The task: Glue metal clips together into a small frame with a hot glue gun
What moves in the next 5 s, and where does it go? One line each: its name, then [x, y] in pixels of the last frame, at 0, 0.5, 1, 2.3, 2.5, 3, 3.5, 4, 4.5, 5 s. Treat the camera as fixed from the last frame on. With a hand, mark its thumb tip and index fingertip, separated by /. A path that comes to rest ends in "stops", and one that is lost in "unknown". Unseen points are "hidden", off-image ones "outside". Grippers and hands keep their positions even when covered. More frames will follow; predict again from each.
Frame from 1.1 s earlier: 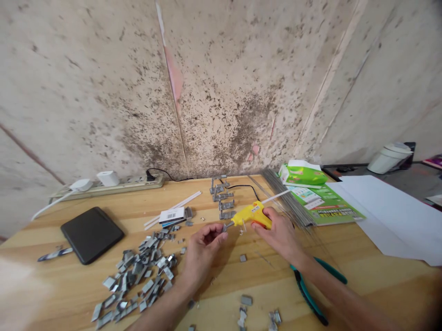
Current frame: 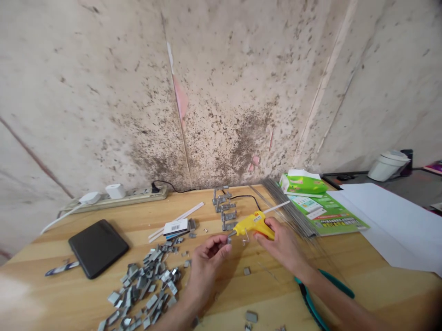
right hand: [259, 233]/[262, 229] [260, 232]/[261, 226] [259, 231]/[262, 227] [260, 231]/[263, 227] [259, 232]/[262, 229] [259, 233]/[261, 227] [260, 231]/[263, 226] [263, 228]/[266, 221] [264, 227]/[267, 220] [264, 227]/[268, 219]

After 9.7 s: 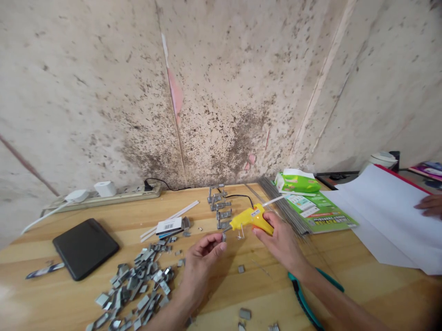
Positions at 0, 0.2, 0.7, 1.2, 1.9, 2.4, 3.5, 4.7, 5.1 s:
yellow hot glue gun: [251, 217] [249, 219] [250, 218] [252, 216] [249, 218] [250, 218] [250, 216] [259, 220] [259, 227]
right hand: [256, 228]/[260, 223] [255, 230]/[258, 225] [256, 229]/[259, 223] [258, 227]/[260, 221] [256, 229]/[259, 223] [256, 228]/[259, 223] [257, 227]/[260, 222] [263, 228]/[265, 224] [262, 236]/[265, 227]

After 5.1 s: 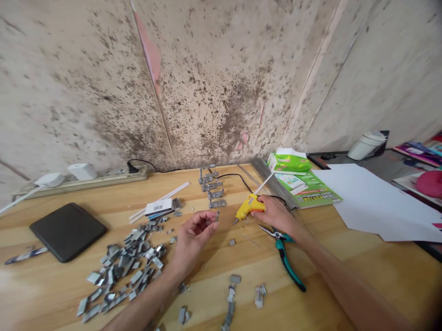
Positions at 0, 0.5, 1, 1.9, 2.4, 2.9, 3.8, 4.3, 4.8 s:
longer gray metal clip: [217, 216] [218, 242] [223, 244] [226, 244] [226, 244] [226, 244] [226, 244] [223, 245] [222, 245]
left hand: [220, 225]/[216, 218] [214, 246]/[220, 242] [218, 248]/[223, 246] [219, 246]/[225, 247] [220, 246]/[224, 247] [221, 246]/[224, 250] [218, 246]/[224, 247] [212, 247]/[218, 241] [211, 251]/[216, 245]
right hand: [253, 213]/[256, 205] [240, 238]/[237, 236] [238, 245]/[234, 243] [237, 245]/[233, 246] [236, 244]/[232, 245] [236, 244]/[232, 245] [236, 249]/[233, 245] [238, 250]/[236, 246] [239, 249]/[238, 248]

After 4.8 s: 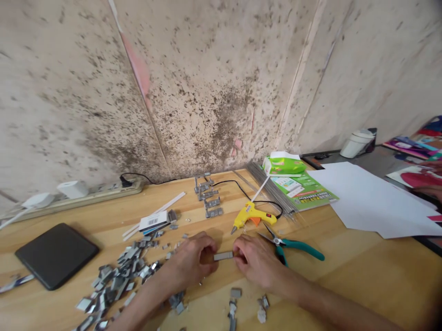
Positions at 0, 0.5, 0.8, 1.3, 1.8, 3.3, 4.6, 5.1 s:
longer gray metal clip: [220, 257] [221, 257] [221, 256] [223, 256] [223, 256] [210, 231] stops
short gray metal clip: [230, 255] [230, 255] [231, 254] [231, 255] [231, 255] [216, 228] [220, 226] [220, 226]
left hand: [209, 264]/[214, 257] [215, 262]/[219, 258] [217, 259]/[220, 257] [218, 259]/[221, 258] [219, 259]/[221, 260] [208, 234]/[208, 235] [189, 218]/[196, 215] unknown
right hand: [239, 259]/[237, 258] [238, 257]/[237, 258] [238, 256]/[237, 258] [237, 256]/[235, 257] [236, 256]/[235, 258] [239, 256]/[237, 258] [234, 257]/[224, 260] unknown

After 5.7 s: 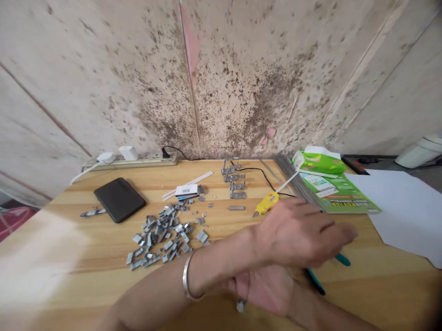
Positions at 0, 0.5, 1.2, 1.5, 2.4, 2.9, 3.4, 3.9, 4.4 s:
wide gray metal clip: [253, 265] [253, 265] [253, 265] [253, 265] [249, 260] [247, 256] [249, 258] [250, 259] [252, 260]
small silvery metal clip: [248, 278] [248, 278] [248, 278] [248, 278] [237, 265] [238, 264] [239, 254] [245, 252] [238, 245]
left hand: [341, 235]/[347, 237] [311, 211]/[319, 212] [220, 258]/[224, 258] [233, 256]/[237, 255] [231, 244]/[235, 245] [234, 265]/[239, 265] [238, 253]/[238, 257] [238, 256]/[241, 255] [241, 243]/[237, 238]
right hand: [241, 240]/[218, 252] [246, 237]/[233, 242] [258, 255]/[248, 248] [260, 243]/[253, 239] [247, 265]/[238, 259] [251, 261]/[245, 258] [246, 263]/[244, 258] [245, 255]/[241, 255] [249, 246]/[247, 244]

